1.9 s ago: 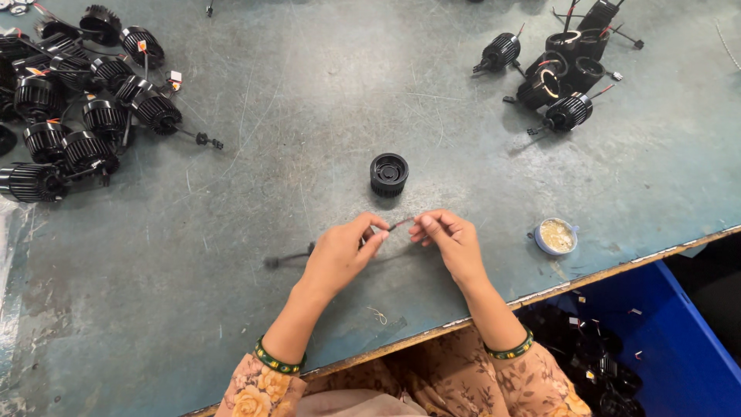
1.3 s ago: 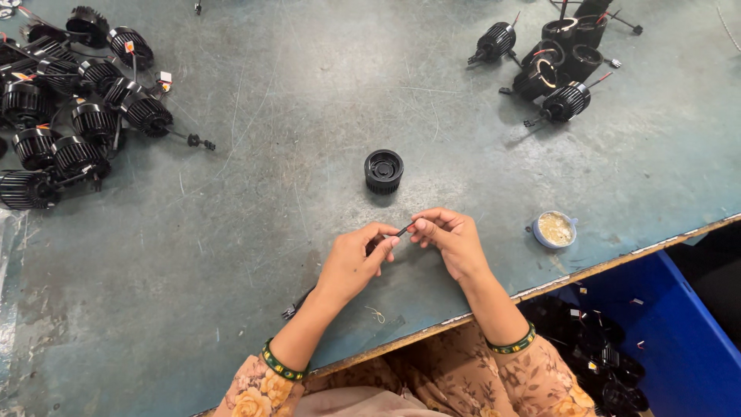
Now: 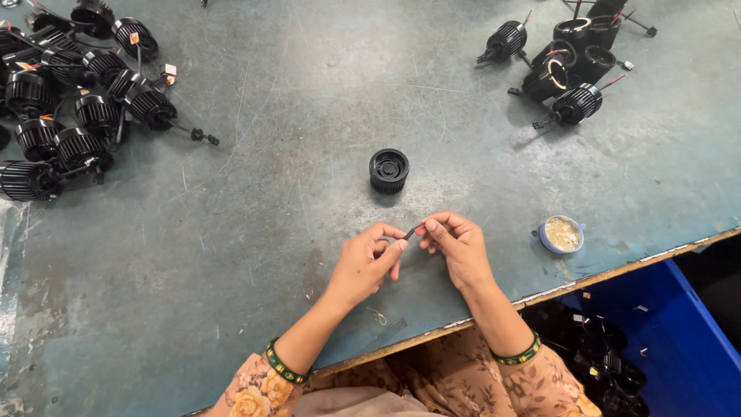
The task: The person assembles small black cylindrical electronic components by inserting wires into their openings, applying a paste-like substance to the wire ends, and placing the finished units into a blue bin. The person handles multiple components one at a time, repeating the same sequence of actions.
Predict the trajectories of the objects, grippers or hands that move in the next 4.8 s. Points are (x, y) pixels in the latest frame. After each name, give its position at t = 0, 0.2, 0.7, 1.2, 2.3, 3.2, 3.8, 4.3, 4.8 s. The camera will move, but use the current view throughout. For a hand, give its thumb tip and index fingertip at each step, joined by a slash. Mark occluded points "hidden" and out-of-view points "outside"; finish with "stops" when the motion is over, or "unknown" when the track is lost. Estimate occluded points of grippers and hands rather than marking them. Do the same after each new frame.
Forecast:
black cable with red tip and connector: (369, 258) (366, 259) (359, 259) (358, 259) (377, 269) (382, 271) (446, 267) (444, 264) (462, 259)
left hand: (403, 244)/(403, 241) (400, 242)/(401, 238) (397, 241)/(394, 232) (398, 239)/(395, 230) (414, 254)/(413, 245) (412, 247)/(416, 251) (433, 294)/(441, 296) (438, 279)/(443, 287) (436, 284)/(439, 294)
right hand: (431, 223)/(425, 224) (429, 224)/(422, 225) (431, 230)/(424, 230) (417, 243)/(411, 241) (450, 217)/(443, 223) (425, 239)/(418, 238) (469, 207)/(459, 206) (462, 211)/(455, 212) (518, 200)/(510, 202)

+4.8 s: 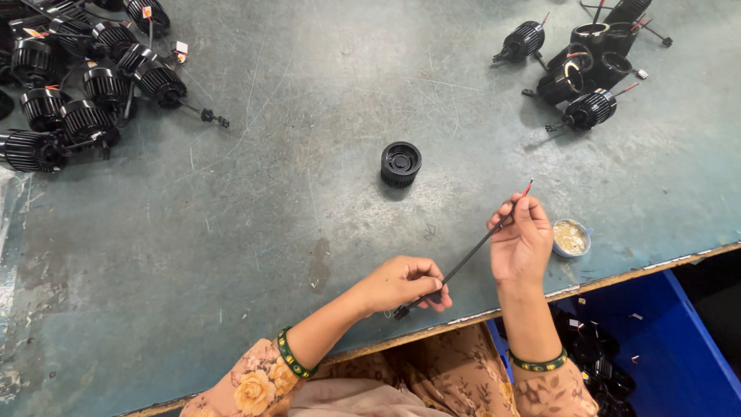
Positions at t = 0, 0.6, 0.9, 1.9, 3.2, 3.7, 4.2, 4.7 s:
black cable with red tip and connector: (467, 257) (445, 292) (442, 298) (615, 301) (599, 281) (621, 289) (620, 279) (609, 273)
left hand: (439, 280)/(441, 290) (425, 244)/(426, 238) (426, 245)/(424, 243) (417, 271)/(416, 246) (419, 275)/(418, 255) stops
right hand: (525, 202)/(518, 203) (435, 256)/(429, 260) (440, 251)/(432, 251) (595, 254)/(601, 256) (580, 249)/(589, 249) (602, 249)/(619, 237) (597, 246)/(599, 245) (584, 250)/(589, 246)

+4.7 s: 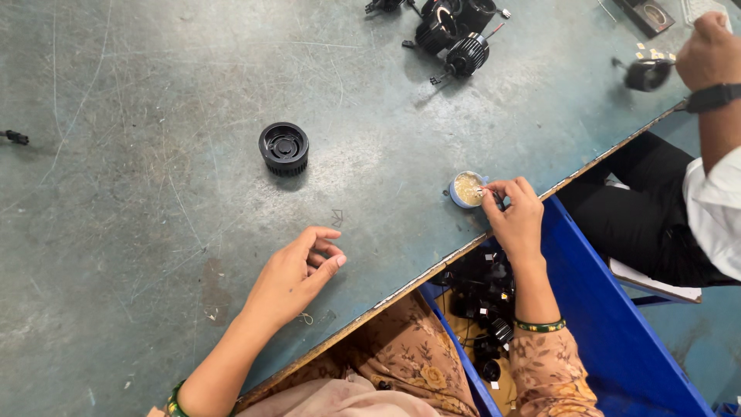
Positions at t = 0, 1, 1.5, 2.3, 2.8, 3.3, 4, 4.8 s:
black cable with red tip and connector: (509, 208) (542, 212) (407, 269) (406, 284) (403, 286) (406, 274) (409, 271) (400, 264)
left hand: (341, 260)/(336, 238) (339, 258)/(336, 237) (378, 341)/(379, 344) (286, 291)/(278, 287) (387, 375)/(391, 360) (377, 235)/(376, 226) (367, 222)/(367, 224) (334, 317)/(324, 319)
right hand: (486, 192)/(490, 188) (512, 191)/(511, 187) (407, 212)/(398, 207) (371, 231)/(363, 228) (374, 232)/(363, 229) (382, 231)/(383, 227) (379, 238)/(373, 229) (383, 225)/(376, 219)

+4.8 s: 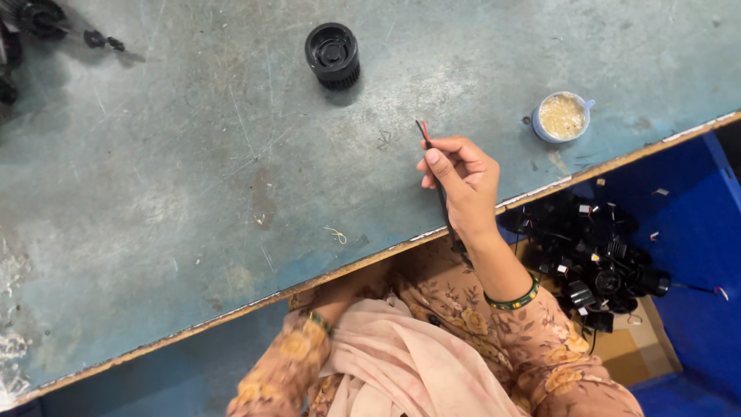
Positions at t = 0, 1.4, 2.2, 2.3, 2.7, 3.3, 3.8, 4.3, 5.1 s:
black finned cylindrical housing: (332, 56) (332, 56) (362, 102) (365, 102) (368, 105) (385, 117) (407, 153) (409, 158) (404, 152)
black cable with red tip and connector: (445, 199) (448, 193) (432, 191) (432, 190) (433, 192) (439, 199) (450, 206) stops
left hand: (386, 243)/(377, 243) (365, 90)/(293, 30) (324, 81)/(373, 88) (329, 81)/(375, 88) (336, 83)/(379, 90) (413, 140)/(381, 82) (439, 186)/(404, 120) (444, 192)/(408, 125) (441, 185)/(402, 118)
right hand: (431, 153)/(426, 146) (444, 151)/(438, 139) (403, 162)/(404, 152) (401, 158)/(402, 149) (400, 156)/(401, 147) (416, 148)/(419, 149) (445, 180)/(442, 153) (442, 164)/(445, 147) (457, 170)/(450, 152)

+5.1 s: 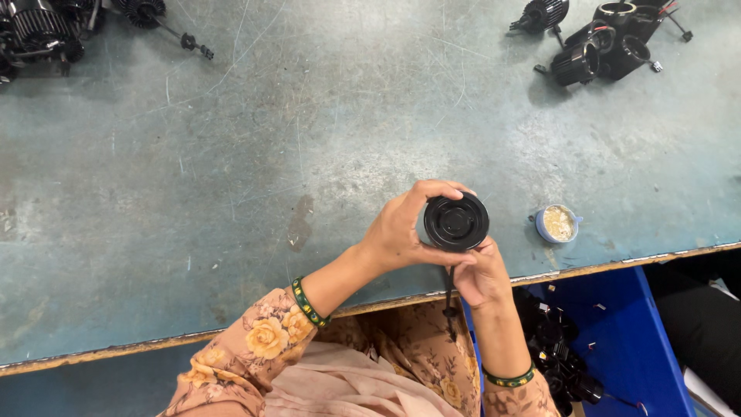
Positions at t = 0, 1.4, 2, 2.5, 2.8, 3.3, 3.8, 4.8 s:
black finned cylindrical housing: (454, 221) (458, 223) (459, 218) (453, 212) (449, 208) (444, 208) (430, 195) (415, 180)
black cable with red tip and connector: (449, 278) (445, 276) (454, 269) (447, 266) (443, 267) (417, 269) (398, 271) (353, 240)
left hand: (469, 257)/(456, 194) (469, 257)/(458, 206) (470, 253)/(451, 213) (461, 247)/(442, 212) (461, 244)/(441, 210) (457, 232)/(436, 208) (451, 212)/(424, 168) (439, 191)/(419, 143)
right hand: (462, 247)/(456, 231) (463, 251)/(460, 224) (447, 247)/(441, 244) (446, 249)/(441, 253) (448, 241)/(441, 242) (454, 227)/(457, 212) (434, 198)/(434, 184) (440, 201)/(443, 200)

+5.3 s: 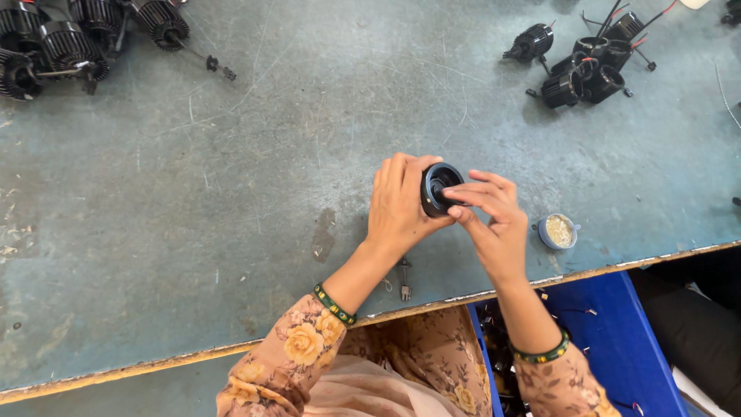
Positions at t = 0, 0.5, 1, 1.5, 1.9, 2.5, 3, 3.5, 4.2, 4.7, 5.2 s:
black finned cylindrical housing: (440, 190) (438, 193) (497, 200) (636, 84) (614, 110) (614, 110) (593, 131) (637, 99) (587, 99) stops
black cable with red tip and connector: (408, 232) (471, 197) (573, 164) (690, 52) (630, 94) (630, 94) (573, 120) (650, 87) (580, 82) stops
left hand: (459, 207)/(436, 160) (454, 212)/(433, 167) (447, 214)/(418, 163) (432, 219)/(421, 186) (435, 220)/(421, 186) (424, 224)/(418, 196) (423, 224)/(418, 197) (427, 224)/(421, 200) (432, 225)/(425, 201) stops
right hand: (449, 211)/(449, 195) (479, 189)/(484, 189) (567, 141)/(563, 147) (666, 49)/(661, 55) (645, 75)/(651, 70) (587, 205)/(592, 198) (569, 155)/(575, 133) (636, 83)/(640, 96) (628, 74)/(617, 85) (506, 45)/(533, 13) (510, 51)/(542, 42)

